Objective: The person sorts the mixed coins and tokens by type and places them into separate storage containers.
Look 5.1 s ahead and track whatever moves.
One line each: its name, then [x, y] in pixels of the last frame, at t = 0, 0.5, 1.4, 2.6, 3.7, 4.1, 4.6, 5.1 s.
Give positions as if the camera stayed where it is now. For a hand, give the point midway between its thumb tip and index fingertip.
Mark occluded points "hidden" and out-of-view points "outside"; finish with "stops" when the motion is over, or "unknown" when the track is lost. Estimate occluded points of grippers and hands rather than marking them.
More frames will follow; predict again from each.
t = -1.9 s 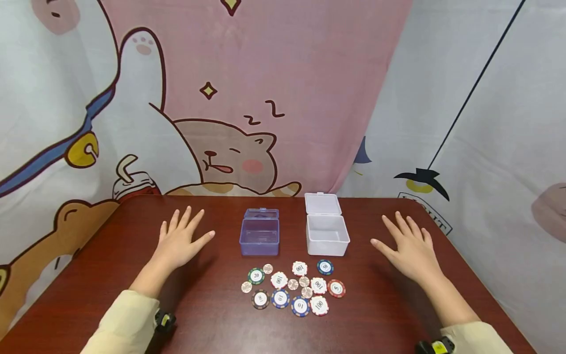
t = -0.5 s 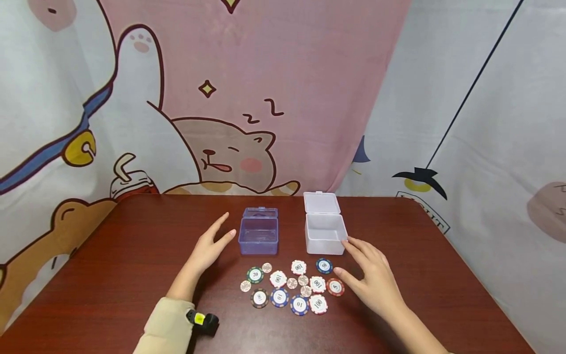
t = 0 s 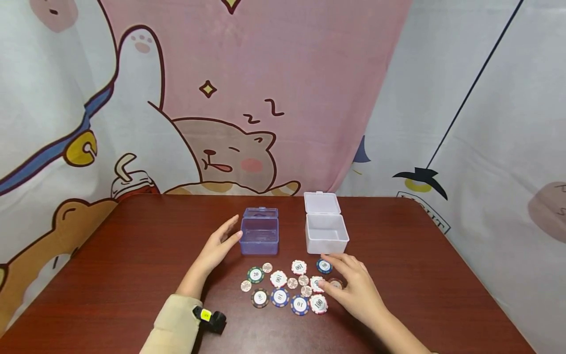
silver coin: [306, 291] [306, 291] [306, 291] [305, 292] [304, 297] [304, 297] [300, 288] [286, 272]
right hand: [326, 271] [314, 282] [310, 293] [311, 294] [311, 295] [312, 294] [309, 284] [297, 270]

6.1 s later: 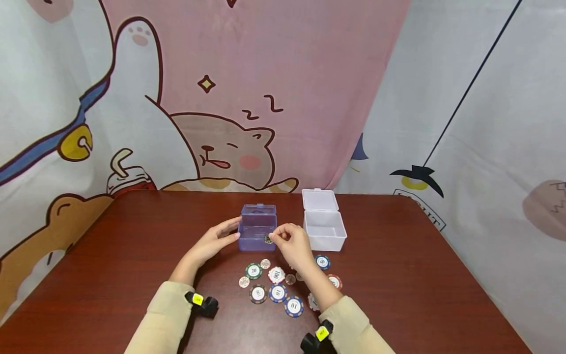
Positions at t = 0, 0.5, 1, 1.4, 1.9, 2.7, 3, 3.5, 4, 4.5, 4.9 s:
silver coin: [268, 239] [265, 227] [264, 227] [265, 229] [267, 241] stops
right hand: [278, 237] [275, 225] [273, 225] [273, 227] [269, 228] [272, 251] [271, 258] [269, 262] [270, 264] [272, 263] [274, 260]

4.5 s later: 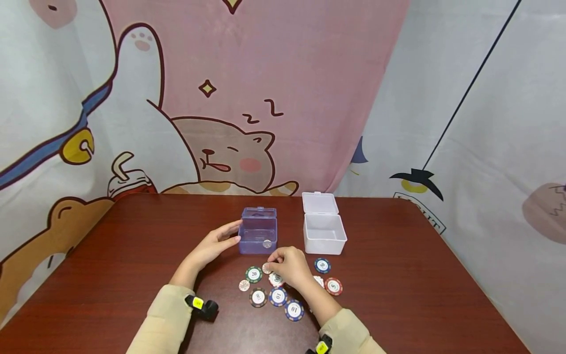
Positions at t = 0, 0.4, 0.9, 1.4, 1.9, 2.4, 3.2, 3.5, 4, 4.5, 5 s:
silver coin: [267, 268] [267, 266] [269, 257] [267, 242] [268, 230] [266, 228] [263, 241] stops
right hand: [272, 266] [275, 263] [277, 255] [277, 239] [277, 228] [275, 226] [274, 224] [270, 226] [263, 242] [253, 261] [247, 277]

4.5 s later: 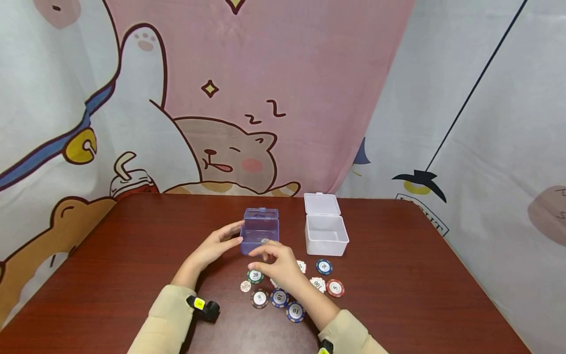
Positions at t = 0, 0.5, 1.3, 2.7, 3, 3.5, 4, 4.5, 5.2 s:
silver coin: [246, 286] [246, 286] [246, 286] [244, 283] [250, 272] [261, 248] [265, 229] [265, 227] [266, 234]
right hand: [255, 262] [249, 278] [247, 286] [252, 279] [257, 269] [268, 247] [274, 228] stops

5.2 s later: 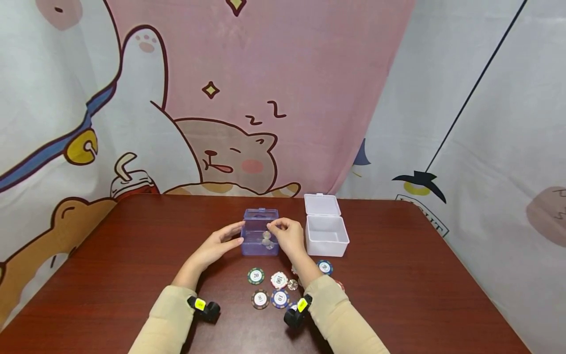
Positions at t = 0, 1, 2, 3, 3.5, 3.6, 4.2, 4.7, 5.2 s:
silver coin: [293, 285] [293, 285] [293, 285] [293, 285] [293, 286] [293, 286] [293, 286] [288, 280] [279, 268]
right hand: [275, 226] [275, 242] [289, 267] [297, 286] [298, 288] [299, 288] [300, 285] [296, 279] [288, 267]

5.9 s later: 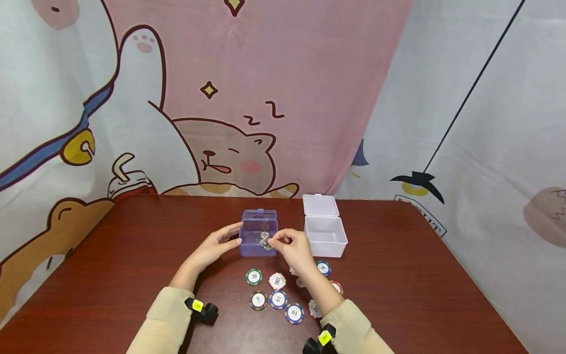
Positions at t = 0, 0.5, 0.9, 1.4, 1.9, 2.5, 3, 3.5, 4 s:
silver coin: [267, 244] [264, 231] [264, 228] [264, 229] [263, 240] stops
right hand: [277, 242] [274, 230] [272, 226] [272, 227] [271, 226] [271, 234] [275, 249] [286, 263] [299, 274]

